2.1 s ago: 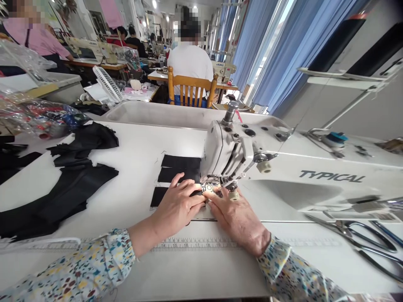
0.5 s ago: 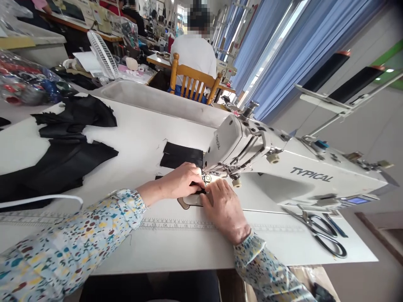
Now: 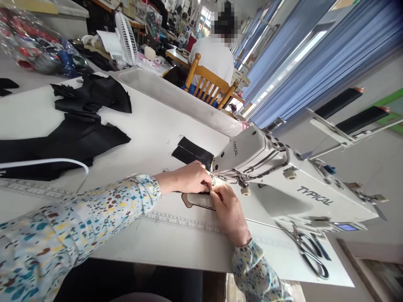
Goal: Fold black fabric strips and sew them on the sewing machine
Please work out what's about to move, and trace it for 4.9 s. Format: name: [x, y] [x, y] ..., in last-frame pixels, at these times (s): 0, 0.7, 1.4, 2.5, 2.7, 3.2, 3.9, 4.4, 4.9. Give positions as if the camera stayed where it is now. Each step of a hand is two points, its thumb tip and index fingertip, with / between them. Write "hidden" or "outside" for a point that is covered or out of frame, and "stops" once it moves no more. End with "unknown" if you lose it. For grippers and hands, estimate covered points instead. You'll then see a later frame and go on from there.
black fabric strip: [192, 182] [190, 184] [191, 184] [191, 183] [191, 181] [193, 183] [192, 181] [192, 178] [191, 173]
left hand: [208, 188]/[210, 193] [207, 188]/[209, 190] [204, 187]/[203, 193] [199, 187]/[203, 197] [200, 187]/[204, 198] [203, 188]/[211, 193] [202, 191]/[213, 194] [200, 187]/[212, 191] [202, 182]/[211, 187]
right hand: [215, 192]/[213, 198] [214, 193]/[213, 199] [213, 192]/[211, 197] [221, 197]/[212, 193] [219, 202]/[209, 193] [217, 206]/[209, 193] [219, 210]/[210, 196] [218, 206]/[210, 192] [218, 199]/[208, 187]

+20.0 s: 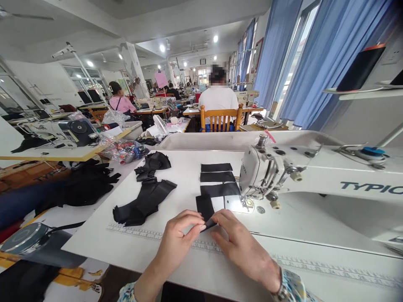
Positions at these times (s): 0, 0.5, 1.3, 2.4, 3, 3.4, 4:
black fabric strip: [206, 211] [216, 238] [226, 234] [238, 256] [241, 261] [241, 263] [240, 266]
left hand: [202, 224]/[207, 227] [205, 220]/[210, 208] [200, 210]/[203, 200] [241, 253]/[248, 244] [241, 254]/[252, 251] [241, 253]/[251, 250] [242, 251]/[247, 257]
right hand: [216, 232]/[210, 229] [235, 247]/[230, 259] [259, 239]/[251, 244] [254, 255]/[248, 248] [252, 254]/[249, 257] [253, 258]/[245, 255] [252, 254]/[250, 262]

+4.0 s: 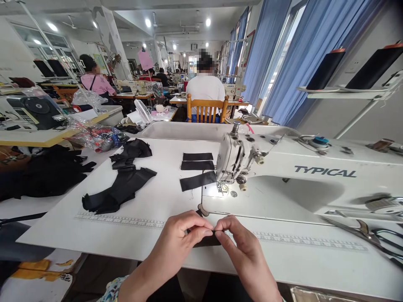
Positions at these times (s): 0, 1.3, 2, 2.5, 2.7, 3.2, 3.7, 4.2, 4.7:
black fabric strip: [207, 239] [203, 231] [203, 215] [208, 219] [208, 217] [207, 217] [208, 216] [208, 216] [208, 211]
left hand: [209, 227]/[214, 231] [203, 217]/[200, 225] [196, 237]/[197, 245] [199, 238]/[201, 250] [199, 237]/[199, 249] [196, 237]/[200, 243] [197, 237]/[207, 251] [194, 222]/[202, 247] [209, 235]/[208, 249]
right hand: [218, 228]/[216, 235] [216, 215]/[217, 227] [214, 235]/[216, 247] [220, 242]/[219, 252] [220, 242]/[221, 252] [221, 241]/[220, 249] [222, 239]/[219, 246] [220, 240]/[218, 246] [223, 239]/[218, 238]

